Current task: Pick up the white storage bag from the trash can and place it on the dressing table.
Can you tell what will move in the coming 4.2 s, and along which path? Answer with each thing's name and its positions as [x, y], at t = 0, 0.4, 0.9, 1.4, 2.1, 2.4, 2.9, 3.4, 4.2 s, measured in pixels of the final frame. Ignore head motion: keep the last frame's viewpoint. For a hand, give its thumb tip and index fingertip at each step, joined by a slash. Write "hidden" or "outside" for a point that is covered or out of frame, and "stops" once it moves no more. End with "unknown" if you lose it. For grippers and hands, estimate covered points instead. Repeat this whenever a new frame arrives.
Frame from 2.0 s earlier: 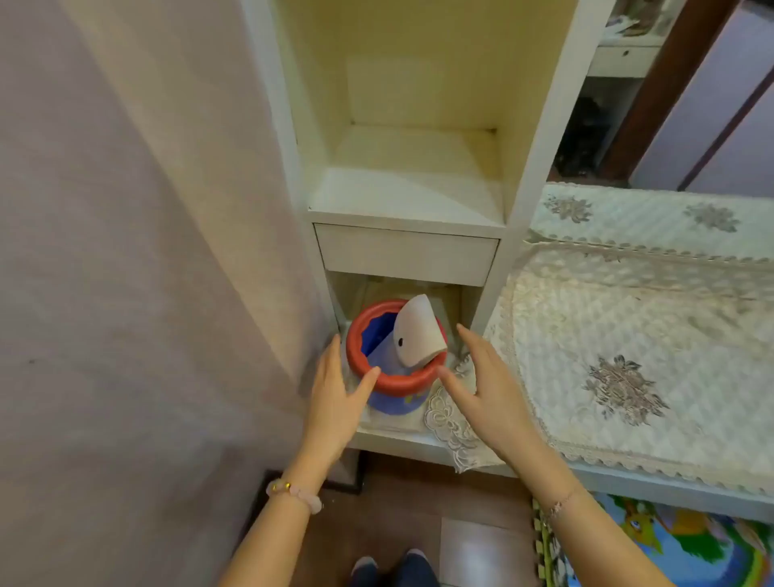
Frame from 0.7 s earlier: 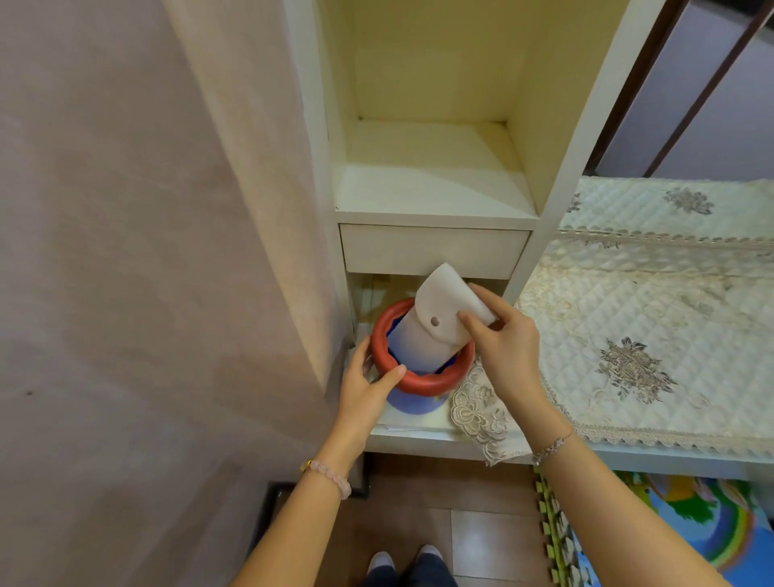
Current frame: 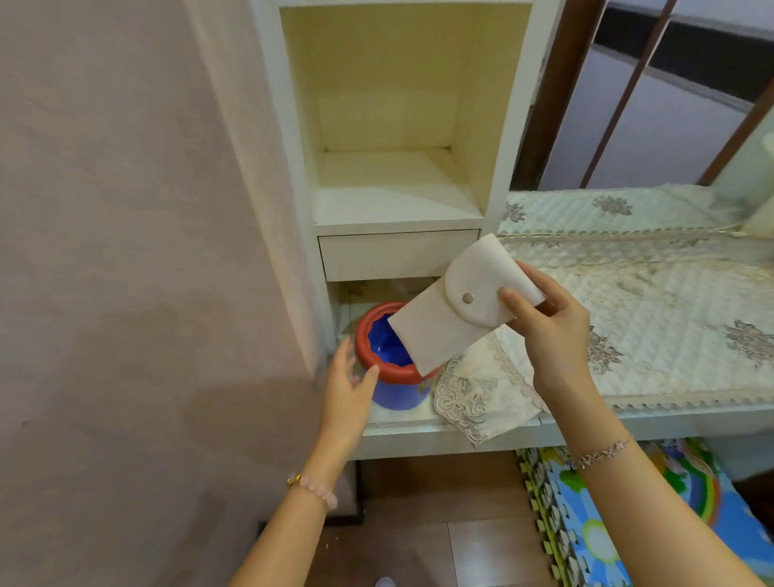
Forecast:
white snap-flap storage pouch: [461, 307] [493, 423] [528, 585] [505, 574] outside outside outside [489, 581] outside
left hand: [379, 363]/[359, 328] [452, 421]/[418, 369] outside/[489, 541] [463, 567]/[424, 488] [448, 510]/[461, 515] [395, 426]/[410, 439] [414, 472]/[413, 432] [440, 525]/[426, 470] [526, 559]/[514, 510]
right hand: [507, 292]/[514, 260] [535, 373]/[537, 348] [558, 505]/[539, 458] [511, 574]/[493, 526] [489, 568]/[474, 541] [489, 579]/[471, 557] [497, 572]/[479, 546] [498, 581]/[485, 533] outside/[567, 545]

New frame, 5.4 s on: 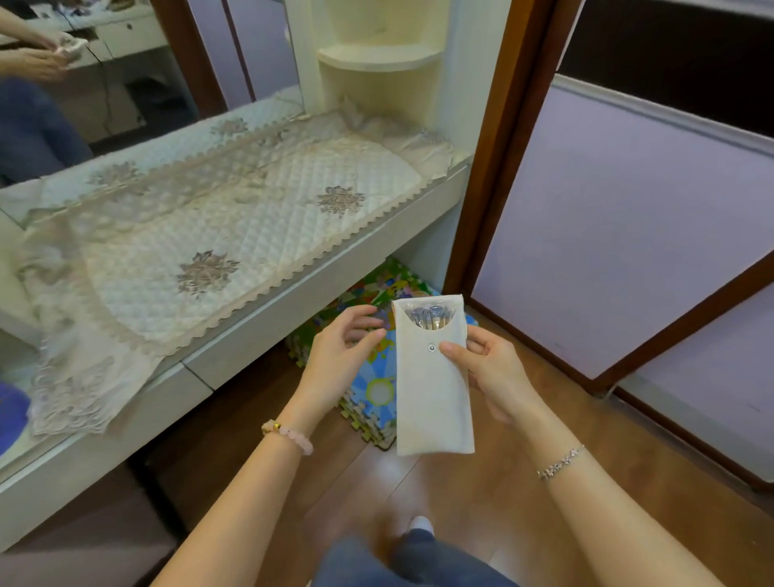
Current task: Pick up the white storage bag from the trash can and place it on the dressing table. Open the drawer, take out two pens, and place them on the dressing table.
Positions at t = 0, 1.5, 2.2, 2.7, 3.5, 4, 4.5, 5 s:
white snap-flap storage pouch: [433, 376] [419, 190] [390, 168] stops
left hand: [383, 327]/[378, 305] [372, 200]/[356, 201] [375, 198]/[355, 198] [377, 196]/[354, 198] [376, 182]/[355, 178] [401, 190]/[380, 189] [395, 204]/[380, 194] [395, 206]/[381, 192]
right hand: [440, 344]/[439, 324] [420, 174]/[418, 171] [385, 153]/[384, 154] [383, 151]/[389, 159] [412, 151]/[408, 135] [448, 174]/[448, 161] [433, 210]/[432, 217] [425, 221]/[411, 234]

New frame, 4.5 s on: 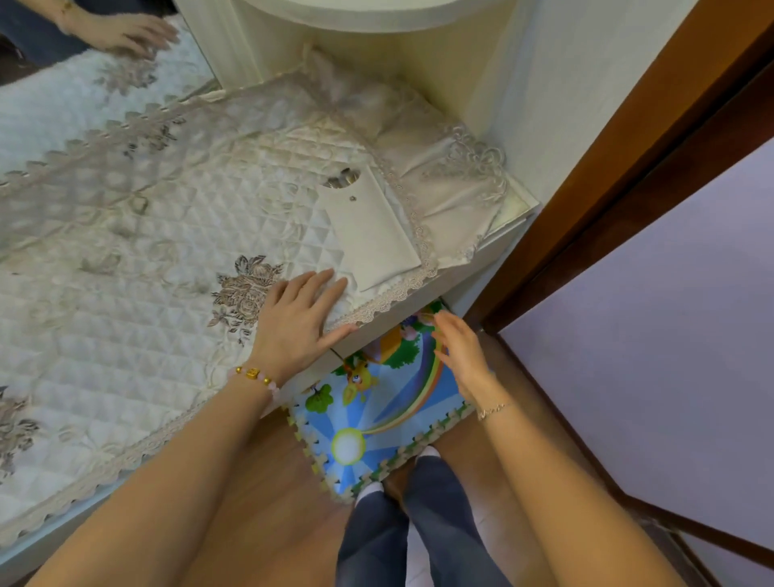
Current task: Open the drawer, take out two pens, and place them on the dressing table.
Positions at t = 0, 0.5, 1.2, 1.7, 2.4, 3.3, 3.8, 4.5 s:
small cream wooden drawer: [433, 292] [433, 292] [460, 322] [514, 392] [534, 408] stops
left hand: [353, 320]/[338, 281] [355, 318]/[339, 278] [356, 318]/[345, 282] [357, 321]/[346, 286] [355, 320]/[344, 293] [394, 402]/[369, 367] [413, 404]/[370, 384] [406, 406]/[375, 386]
right hand: [434, 316]/[437, 311] [424, 310]/[401, 318] [449, 346]/[425, 350] [498, 411]/[466, 410] [530, 433]/[533, 421] [492, 353]/[488, 318] [487, 363]/[473, 346] [482, 359]/[483, 359]

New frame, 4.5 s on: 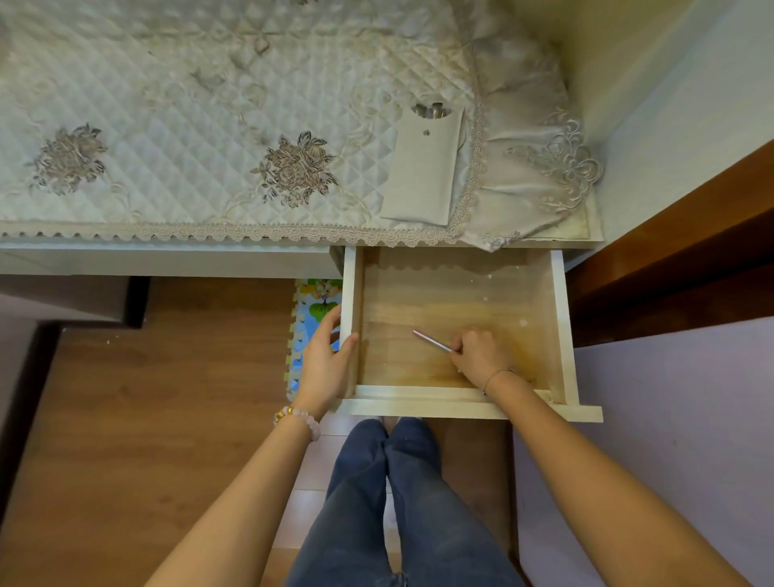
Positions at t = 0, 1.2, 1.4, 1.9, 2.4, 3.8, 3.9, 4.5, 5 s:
slim silver pen with pink tip: [447, 349] [433, 343] [427, 335] [439, 311] [433, 321] [368, 181] stops
small silver pen cap: [422, 336] [387, 338] [382, 332] [350, 311] [335, 289] [322, 165] [323, 164] [321, 171] [321, 171]
left hand: [355, 332]/[344, 302] [400, 343]/[397, 338] [393, 335]/[390, 333] [352, 314]/[352, 308] [337, 299]/[343, 285] [320, 171]/[320, 165] [322, 171]/[321, 165] [325, 212]/[326, 194] [348, 262]/[354, 219]
right hand: [452, 348]/[453, 350] [435, 339]/[430, 330] [430, 334]/[429, 329] [453, 317]/[450, 306] [435, 320]/[427, 310] [363, 166]/[372, 168] [362, 165]/[374, 169] [397, 204]/[412, 189] [466, 372]/[476, 363]

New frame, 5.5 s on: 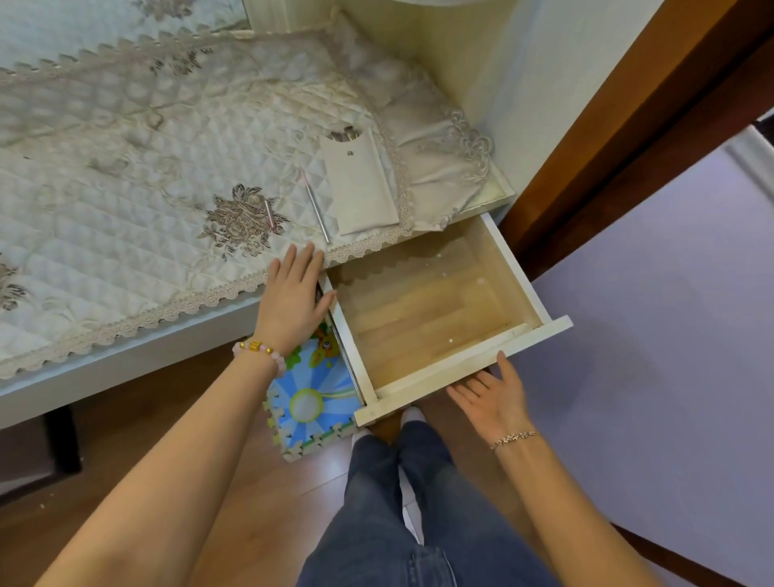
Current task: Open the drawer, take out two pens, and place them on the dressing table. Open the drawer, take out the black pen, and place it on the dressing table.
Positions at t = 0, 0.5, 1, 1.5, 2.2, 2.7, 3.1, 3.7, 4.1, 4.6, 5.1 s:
small cream wooden drawer: [467, 369] [434, 300] [421, 251] stops
wide cream wooden drawer: [145, 358] [145, 358] [145, 358] [145, 358] [145, 358] [145, 358] [145, 358] [136, 358] [151, 361] [173, 454] [197, 522]
left hand: [333, 287]/[318, 247] [329, 283]/[317, 249] [323, 276]/[317, 248] [321, 279]/[316, 246] [220, 371]/[197, 354] [153, 407]/[166, 397] [121, 371]/[150, 363] [130, 371]/[172, 357] [139, 385]/[175, 368] [158, 472]/[189, 450] [172, 543]/[205, 507]
right hand: [490, 348]/[463, 361] [462, 294]/[431, 307] [431, 233]/[405, 252] [415, 241]/[398, 249] [279, 289]/[268, 266] [183, 285]/[159, 263] [166, 286]/[144, 268] [164, 288]/[142, 267] [166, 289]/[143, 270] [186, 302]/[161, 286] [193, 306]/[165, 287]

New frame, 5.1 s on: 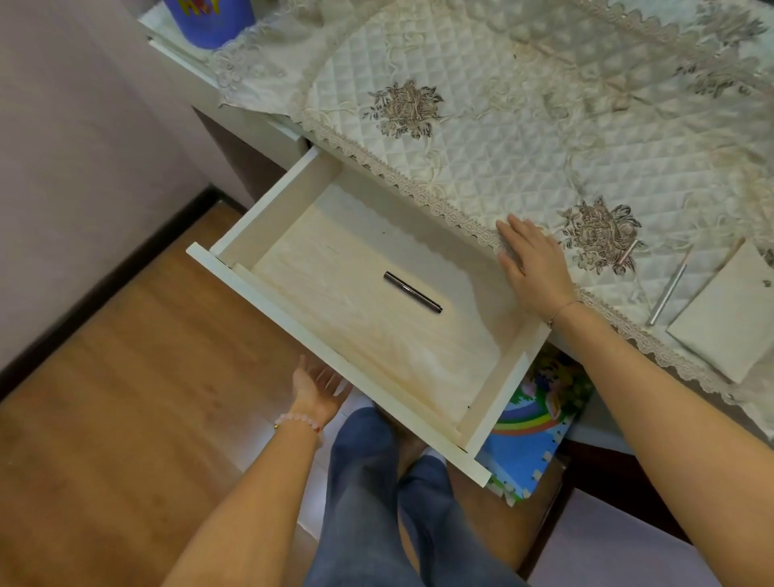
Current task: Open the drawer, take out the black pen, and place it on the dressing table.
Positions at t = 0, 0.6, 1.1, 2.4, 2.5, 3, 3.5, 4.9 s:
black pen: [416, 294] [416, 294] [416, 294] [380, 336] [380, 323] [362, 265] [355, 225] [411, 242]
black pen cap: [393, 280] [393, 280] [393, 280] [364, 319] [369, 303] [353, 240] [329, 201] [318, 182]
left hand: [310, 353]/[338, 358] [289, 348]/[305, 346] [281, 254]/[287, 243] [280, 216]/[287, 171] [279, 215]/[287, 171] [279, 211]/[286, 175] [320, 206]/[339, 190] [313, 181]/[321, 172]
right hand: [502, 250]/[500, 220] [483, 304]/[486, 269] [421, 326]/[426, 300] [376, 334]/[370, 335] [371, 321]/[368, 322] [349, 257]/[353, 252] [332, 211]/[334, 200] [390, 240]/[396, 224]

